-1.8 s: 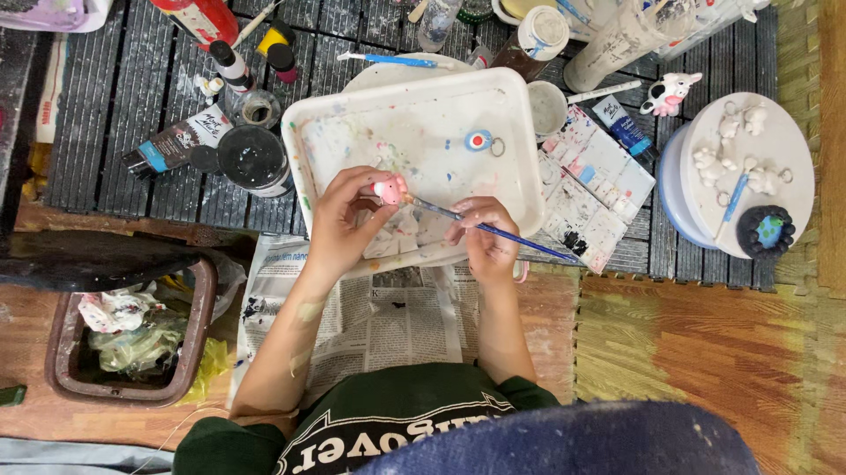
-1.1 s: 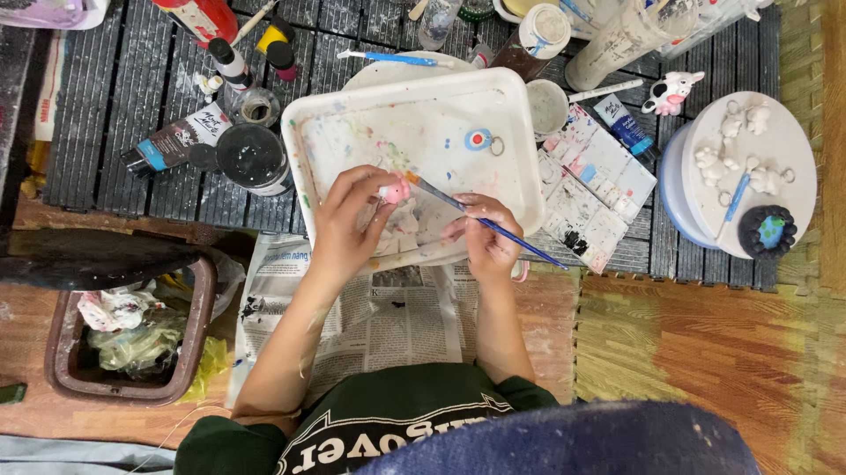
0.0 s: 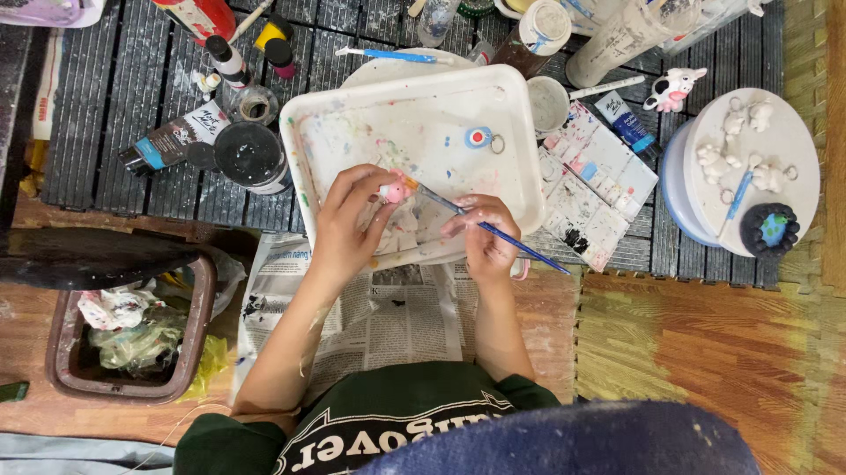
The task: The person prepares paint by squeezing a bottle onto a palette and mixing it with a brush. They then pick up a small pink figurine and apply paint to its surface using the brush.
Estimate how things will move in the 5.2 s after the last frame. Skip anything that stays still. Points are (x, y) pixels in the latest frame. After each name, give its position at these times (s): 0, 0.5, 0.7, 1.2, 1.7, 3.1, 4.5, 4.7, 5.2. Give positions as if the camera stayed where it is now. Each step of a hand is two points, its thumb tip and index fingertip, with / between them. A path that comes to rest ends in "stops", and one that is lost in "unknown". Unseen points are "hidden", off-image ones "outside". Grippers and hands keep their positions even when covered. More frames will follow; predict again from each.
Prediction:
left hand: (390, 206)/(393, 178) (389, 207)/(377, 179) (387, 204)/(377, 179) (380, 200)/(379, 181) (370, 200)/(387, 184) (375, 205)/(380, 174) (372, 201)/(378, 177) (367, 195)/(379, 176) (380, 202)/(374, 182)
right hand: (472, 218)/(470, 218) (475, 220)/(476, 218) (469, 222)/(469, 221) (468, 224)/(470, 222) (478, 216)/(479, 212) (468, 218)/(470, 214) (471, 216)/(474, 210) (479, 207)/(481, 204) (464, 219)/(465, 212)

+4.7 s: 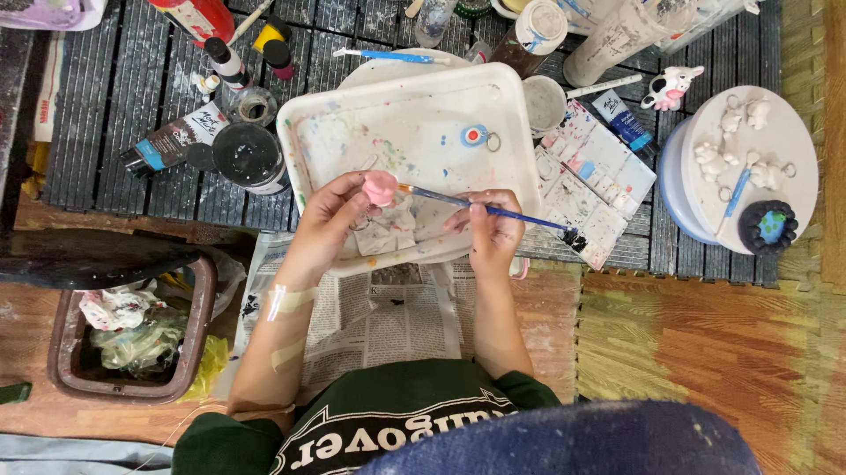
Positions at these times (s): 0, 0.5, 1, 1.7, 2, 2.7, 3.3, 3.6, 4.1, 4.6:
small pink figurine keychain: (379, 187) (381, 183) (384, 187) (378, 184) (378, 180) (374, 182) (368, 177) stops
blue-handled paintbrush: (485, 208) (474, 221) (486, 212) (473, 220) (474, 218) (472, 221) (472, 221) (471, 216) (478, 209) (460, 180)
left hand: (366, 194)/(378, 175) (378, 201)/(373, 181) (388, 204)/(375, 178) (386, 200)/(371, 174) (387, 195)/(373, 169) (384, 196)/(367, 173) (376, 191)/(359, 168) (368, 190)/(361, 169) (346, 175)/(357, 154) (337, 173)/(353, 155)
right hand: (478, 207)/(480, 204) (463, 218)/(464, 211) (477, 205)/(478, 201) (459, 215)/(463, 213) (462, 214)/(467, 212) (458, 216)/(464, 213) (455, 213)/(459, 213) (455, 211)/(459, 209) (468, 206)/(475, 204) (456, 177)/(456, 175)

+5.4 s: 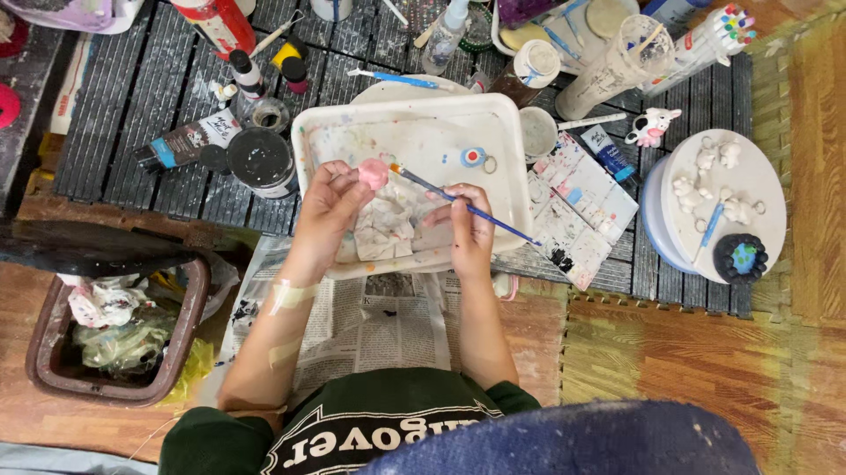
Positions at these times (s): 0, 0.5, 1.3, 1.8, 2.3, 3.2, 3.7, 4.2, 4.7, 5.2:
small pink figurine keychain: (373, 173) (370, 180) (373, 184) (372, 180) (372, 180) (379, 180) (380, 180) (379, 188) stops
blue-handled paintbrush: (464, 205) (461, 221) (468, 225) (470, 221) (461, 223) (469, 225) (470, 224) (470, 226) (464, 231) (467, 246)
left hand: (363, 186)/(352, 169) (375, 197)/(343, 179) (382, 200)/(344, 187) (365, 190)/(343, 185) (359, 182)/(350, 184) (378, 197)/(355, 177) (379, 200)/(357, 167) (389, 205)/(359, 173) (392, 208)/(361, 182) (388, 206)/(353, 193)
right hand: (459, 199)/(450, 194) (451, 213)/(443, 209) (458, 218)/(449, 214) (464, 218)/(463, 213) (449, 220)/(450, 214) (459, 220)/(459, 212) (462, 219)/(462, 213) (458, 222)/(465, 218) (449, 225)/(454, 221) (449, 232)/(454, 231)

